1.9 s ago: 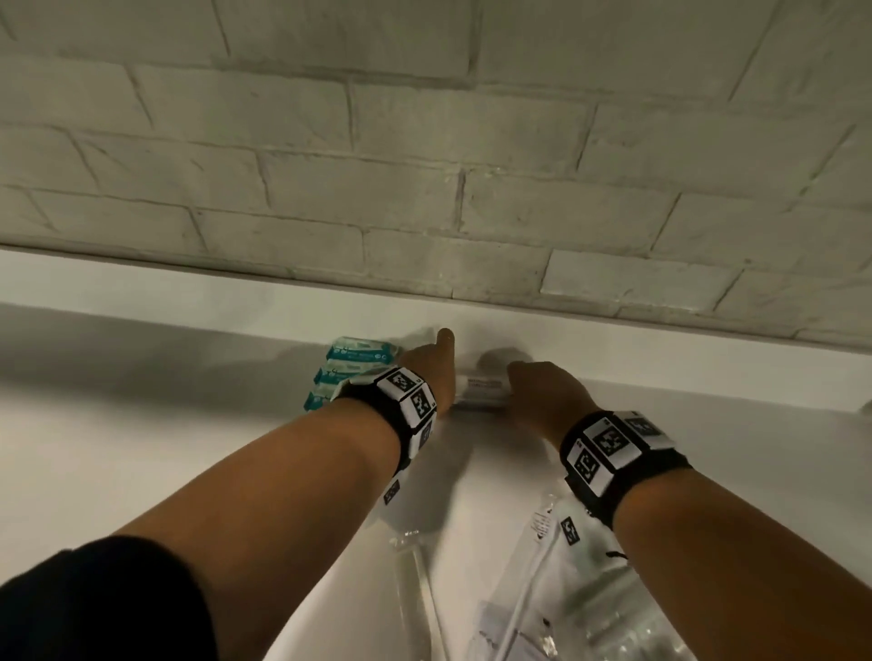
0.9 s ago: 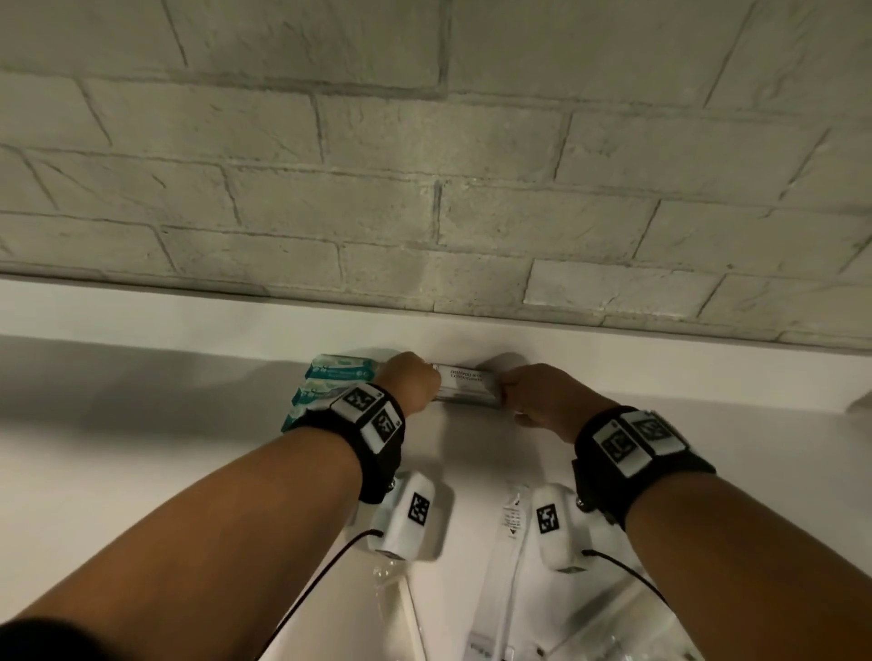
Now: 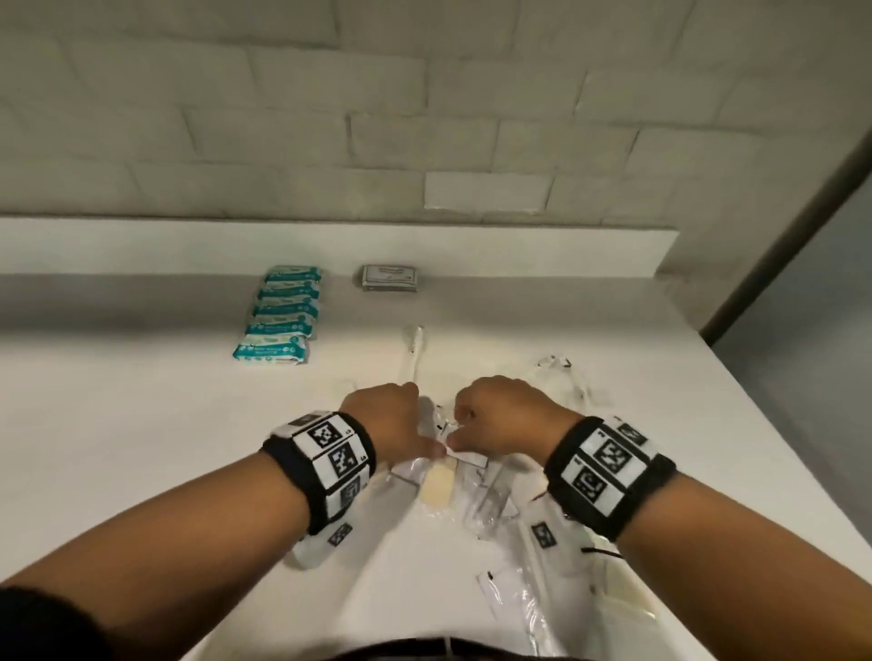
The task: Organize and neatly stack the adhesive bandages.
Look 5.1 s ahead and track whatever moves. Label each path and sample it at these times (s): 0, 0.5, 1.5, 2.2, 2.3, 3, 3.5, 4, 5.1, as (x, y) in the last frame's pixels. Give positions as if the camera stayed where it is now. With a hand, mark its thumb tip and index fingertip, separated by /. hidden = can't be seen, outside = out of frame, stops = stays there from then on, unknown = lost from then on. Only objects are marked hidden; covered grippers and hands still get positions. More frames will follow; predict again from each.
bunch of white adhesive bandages: (443, 450) (384, 394) (429, 429) (473, 458) (479, 463) (529, 497) (519, 538) (522, 507) (344, 412)
left hand: (448, 445)/(418, 419) (379, 423)/(384, 401) (444, 460)/(407, 427) (449, 457)/(418, 438) (441, 440)/(428, 425) (545, 557)/(528, 509) (511, 527)/(497, 491) (555, 566)/(514, 499) (354, 411)/(378, 402)
right hand: (453, 438)/(466, 422) (510, 418)/(496, 409) (484, 488)/(513, 445) (515, 466)/(534, 453) (527, 460)/(535, 452) (590, 486)/(597, 475) (570, 592)/(550, 559) (602, 471)/(622, 468) (439, 401)/(409, 389)

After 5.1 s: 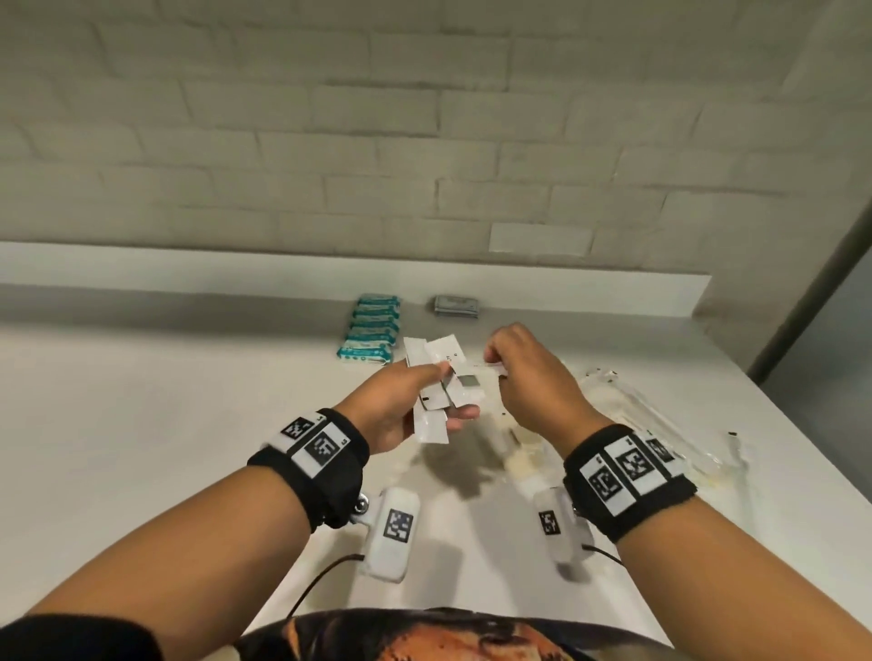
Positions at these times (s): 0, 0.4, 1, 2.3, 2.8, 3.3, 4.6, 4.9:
bunch of white adhesive bandages: (436, 384) (409, 354) (399, 348) (402, 364) (440, 333) (515, 331) (545, 341) (565, 342)
left hand: (454, 368)/(469, 368) (426, 365)/(436, 348) (414, 346)/(419, 334) (414, 353)/(430, 344) (437, 348)/(442, 346) (496, 326)/(511, 334) (538, 347)/(528, 331) (531, 337)/(539, 340)
right hand: (513, 373)/(491, 361) (475, 355)/(450, 328) (448, 360)/(471, 363) (467, 322)/(454, 305) (445, 323)/(453, 326) (508, 326)/(508, 327) (563, 317)/(558, 319) (565, 325)/(551, 328)

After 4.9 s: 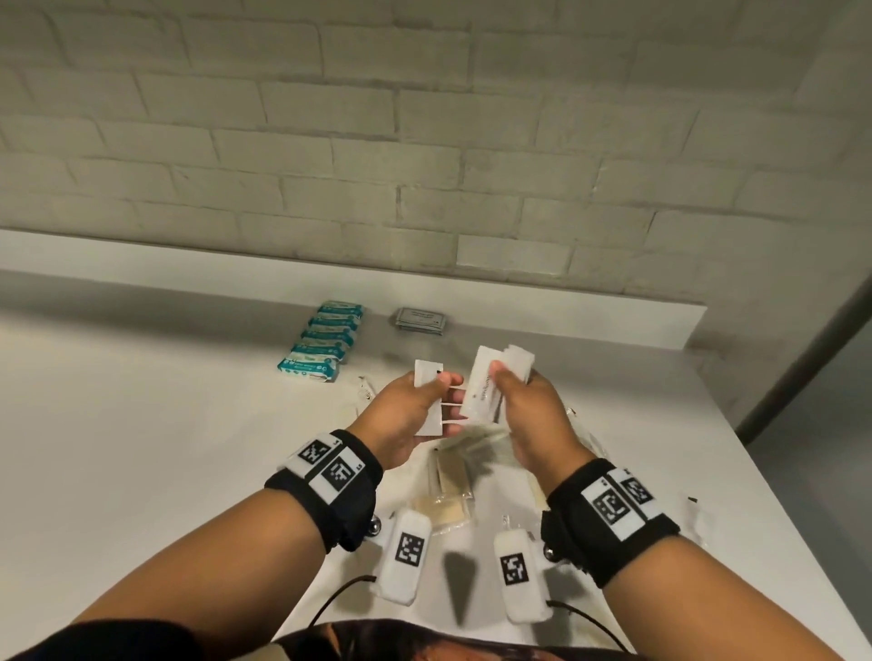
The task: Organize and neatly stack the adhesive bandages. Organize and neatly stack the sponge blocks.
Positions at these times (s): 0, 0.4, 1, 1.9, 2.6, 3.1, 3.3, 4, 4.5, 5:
bunch of white adhesive bandages: (490, 383) (502, 399) (473, 426) (452, 375) (425, 418) (413, 407) (403, 372) (399, 368) (411, 346) (416, 346)
left hand: (451, 375)/(461, 378) (445, 409)/(468, 402) (461, 435)/(461, 369) (444, 339)/(488, 356) (453, 391)/(466, 374) (425, 353)/(453, 359) (400, 334)/(406, 329) (400, 344)/(395, 336) (411, 349)/(413, 343) (411, 358)/(409, 348)
right hand: (493, 364)/(480, 365) (495, 376)/(489, 376) (451, 439)/(447, 426) (433, 356)/(461, 310) (422, 466)/(398, 332) (398, 454)/(377, 324) (386, 397)/(408, 354) (404, 396)/(411, 371) (405, 355)/(406, 337) (418, 365)/(425, 357)

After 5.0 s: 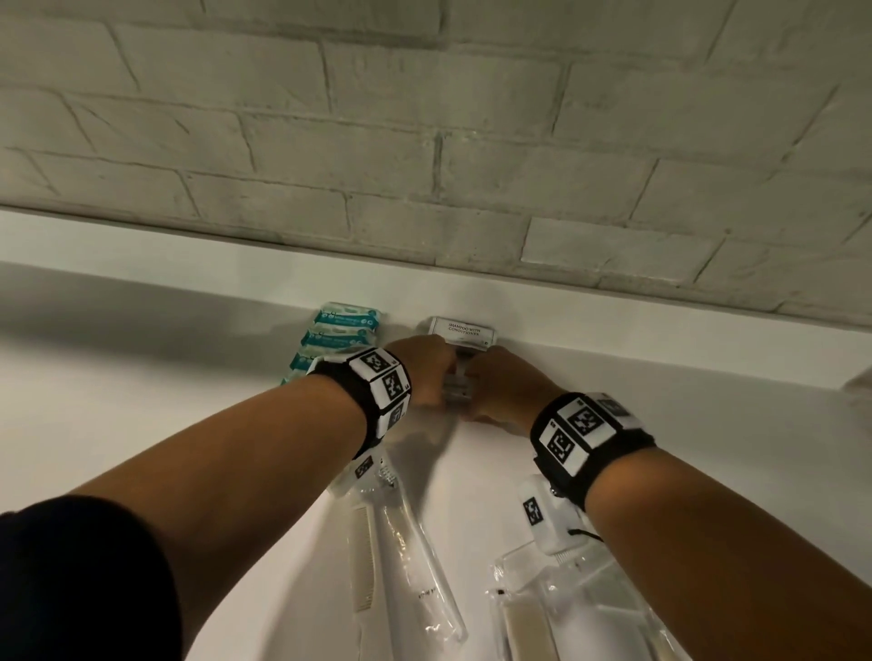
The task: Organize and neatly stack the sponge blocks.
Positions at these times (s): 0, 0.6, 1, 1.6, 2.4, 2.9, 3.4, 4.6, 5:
bunch of wrapped beige sponge blocks: (527, 627) (527, 627) (502, 628) (515, 595) (614, 583) (631, 605) (624, 598) (467, 498) (432, 504)
left hand: (451, 406)/(446, 384) (422, 494)/(431, 457) (428, 648)/(423, 591) outside outside outside outside outside/(537, 632) outside/(431, 595)
right hand: (462, 416)/(470, 398) (544, 539)/(525, 485) outside/(506, 654) outside/(793, 637) outside outside outside outside outside

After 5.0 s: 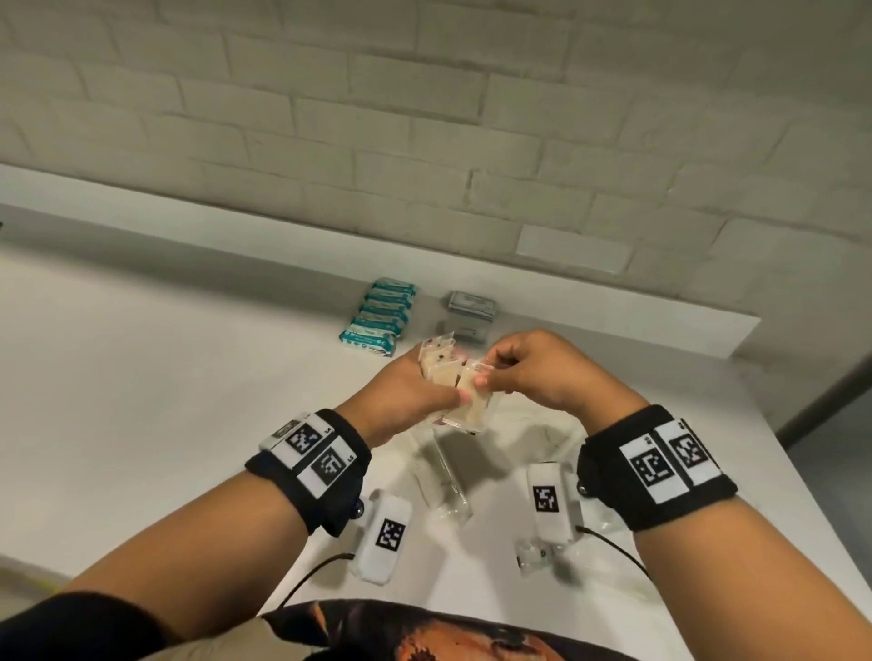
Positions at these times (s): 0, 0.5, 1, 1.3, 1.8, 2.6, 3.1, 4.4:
bunch of wrapped beige sponge blocks: (454, 383) (384, 373) (374, 348) (362, 337) (419, 356) (431, 373) (390, 391) (399, 380)
wrapped beige sponge block: (471, 395) (489, 409) (471, 419) stops
left hand: (469, 399)/(467, 360) (392, 370)/(401, 352) (392, 345)/(398, 334) (393, 332)/(393, 331) (441, 374)/(445, 357) (453, 391)/(454, 368) (405, 396)/(411, 374) (412, 382)/(419, 366)
right hand: (474, 384)/(486, 384) (492, 382)/(493, 388) (394, 355)/(405, 349) (440, 359)/(446, 346) (455, 376)/(454, 344) (458, 363)/(464, 360) (473, 360)/(478, 366) (469, 350)/(472, 351)

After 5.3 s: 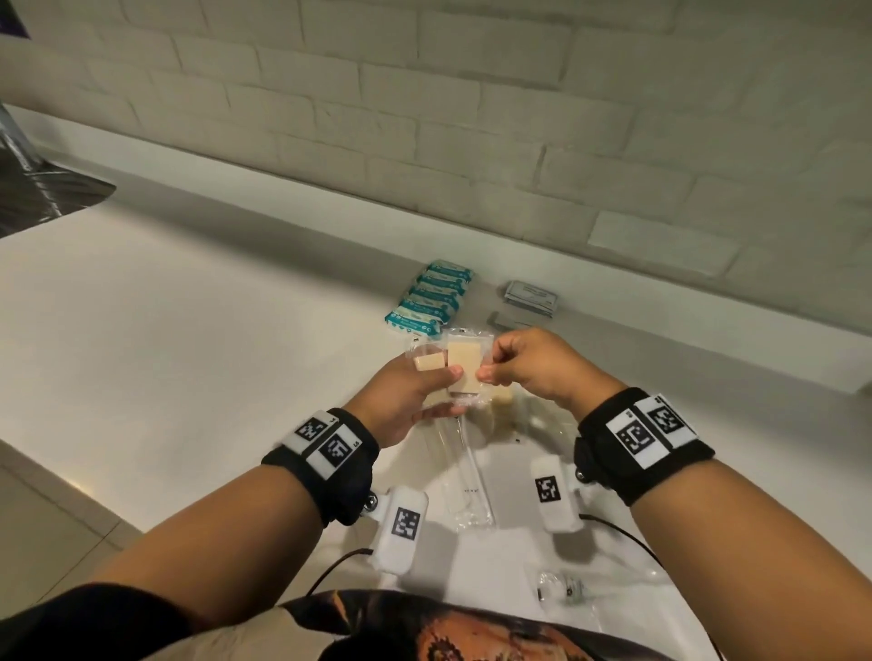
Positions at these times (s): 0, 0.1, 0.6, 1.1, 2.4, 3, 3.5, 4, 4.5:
bunch of wrapped beige sponge blocks: (447, 368) (449, 368) (433, 369) (423, 366) (505, 401) (474, 398) (501, 399) (503, 399) (506, 422)
left hand: (461, 369)/(461, 355) (463, 372)/(464, 357) (464, 370)/(461, 362) (430, 358)/(434, 346) (443, 407)/(433, 416) (454, 417)/(453, 412) (491, 380)/(485, 353) (497, 394)/(495, 373) (514, 409)/(500, 388)
right hand: (475, 378)/(485, 374) (475, 370)/(481, 363) (521, 326)/(518, 337) (479, 349)/(482, 349) (509, 369)/(512, 376) (466, 426)/(472, 414) (509, 382)/(518, 398) (492, 398)/(526, 397) (501, 462)/(540, 427)

